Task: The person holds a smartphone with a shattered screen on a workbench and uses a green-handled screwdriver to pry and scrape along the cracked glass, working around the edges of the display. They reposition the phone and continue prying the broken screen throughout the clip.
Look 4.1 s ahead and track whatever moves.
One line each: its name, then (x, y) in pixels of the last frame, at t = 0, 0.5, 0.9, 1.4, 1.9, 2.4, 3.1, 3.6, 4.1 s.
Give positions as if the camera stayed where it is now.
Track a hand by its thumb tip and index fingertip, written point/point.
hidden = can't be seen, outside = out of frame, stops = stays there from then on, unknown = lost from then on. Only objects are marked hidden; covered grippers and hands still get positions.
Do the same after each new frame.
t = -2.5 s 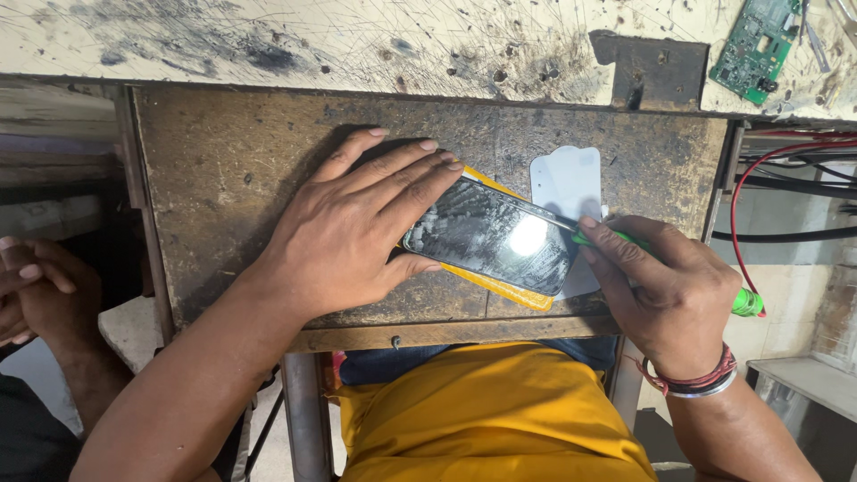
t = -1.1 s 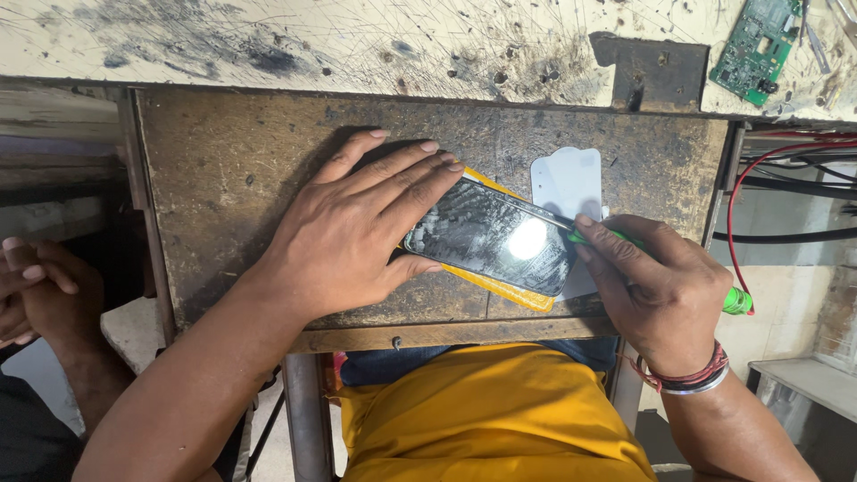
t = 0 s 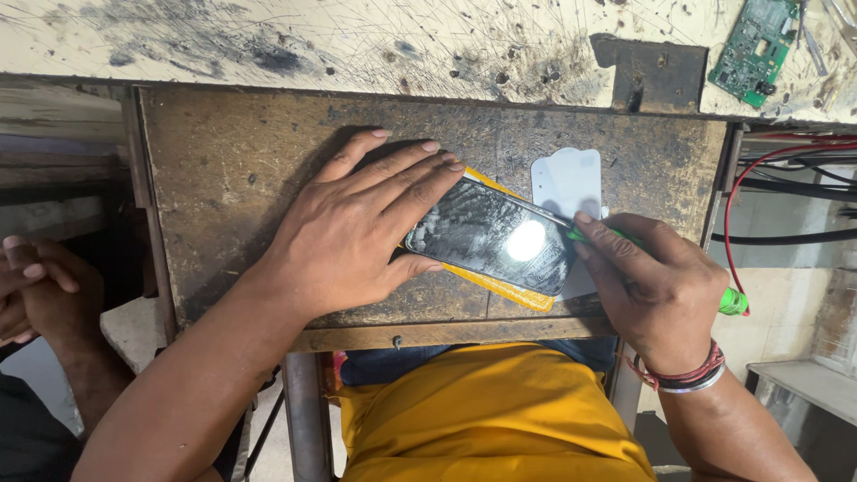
green-handled screwdriver: (628, 252) (624, 254) (627, 251) (629, 258) (632, 253) (629, 252) (622, 253) (591, 342) (582, 366)
left hand: (437, 270)/(452, 165) (437, 270)/(452, 165) (437, 271)/(452, 165) (435, 269)/(452, 166) (437, 270)/(452, 166) (436, 270)/(452, 165) (440, 272)/(451, 168) (483, 366)/(484, 319) (426, 364)/(423, 351)
right hand: (580, 246)/(583, 216) (577, 249)/(580, 218) (579, 246)/(584, 216) (580, 254)/(585, 224) (586, 249)/(588, 220) (583, 248)/(584, 218) (580, 249)/(583, 216) (544, 357)/(533, 330) (549, 381)/(539, 355)

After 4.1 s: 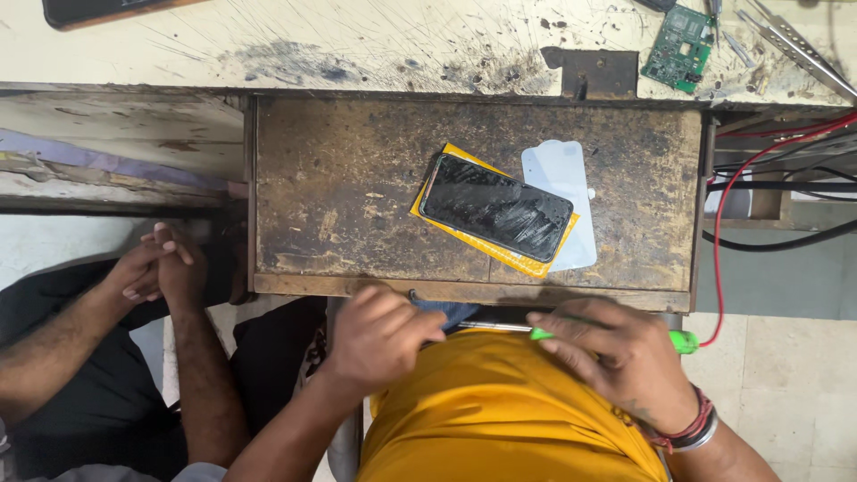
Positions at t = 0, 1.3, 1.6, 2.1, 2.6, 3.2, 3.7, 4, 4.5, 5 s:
green-handled screwdriver: (578, 333) (645, 272) (647, 273) (646, 274) (664, 271) stops
smartphone with shattered screen: (495, 208) (495, 208) (495, 208) (493, 202) (484, 193) (488, 203) stops
flat yellow packet: (493, 212) (493, 212) (493, 212) (492, 207) (485, 196) (488, 205) stops
left hand: (439, 323)/(438, 313) (375, 209)/(374, 196) (460, 243)/(448, 192) (498, 249)/(520, 163) (480, 243)/(514, 157) (479, 251)/(515, 169) (479, 254)/(516, 172) stops
right hand: (549, 348)/(539, 322) (611, 263)/(618, 237) (610, 260)/(618, 235) (617, 264)/(623, 238) (631, 270)/(635, 238) (626, 277)/(628, 245) (628, 274)/(632, 240) stops

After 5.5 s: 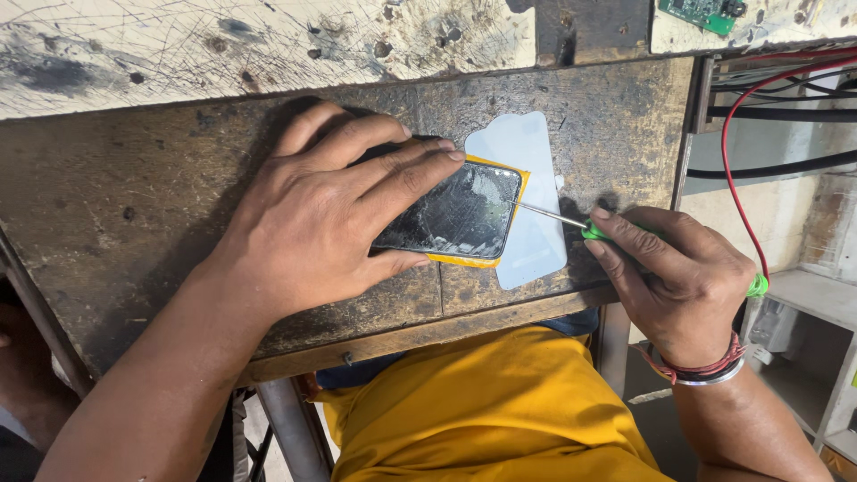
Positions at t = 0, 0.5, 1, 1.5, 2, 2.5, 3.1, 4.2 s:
right hand: (595, 243)/(604, 211) (595, 241)/(605, 207) (595, 237)/(605, 205) (594, 236)/(605, 201) (599, 227)/(611, 201) (594, 229)/(606, 199) (593, 223)/(606, 198) (588, 233)/(597, 198)

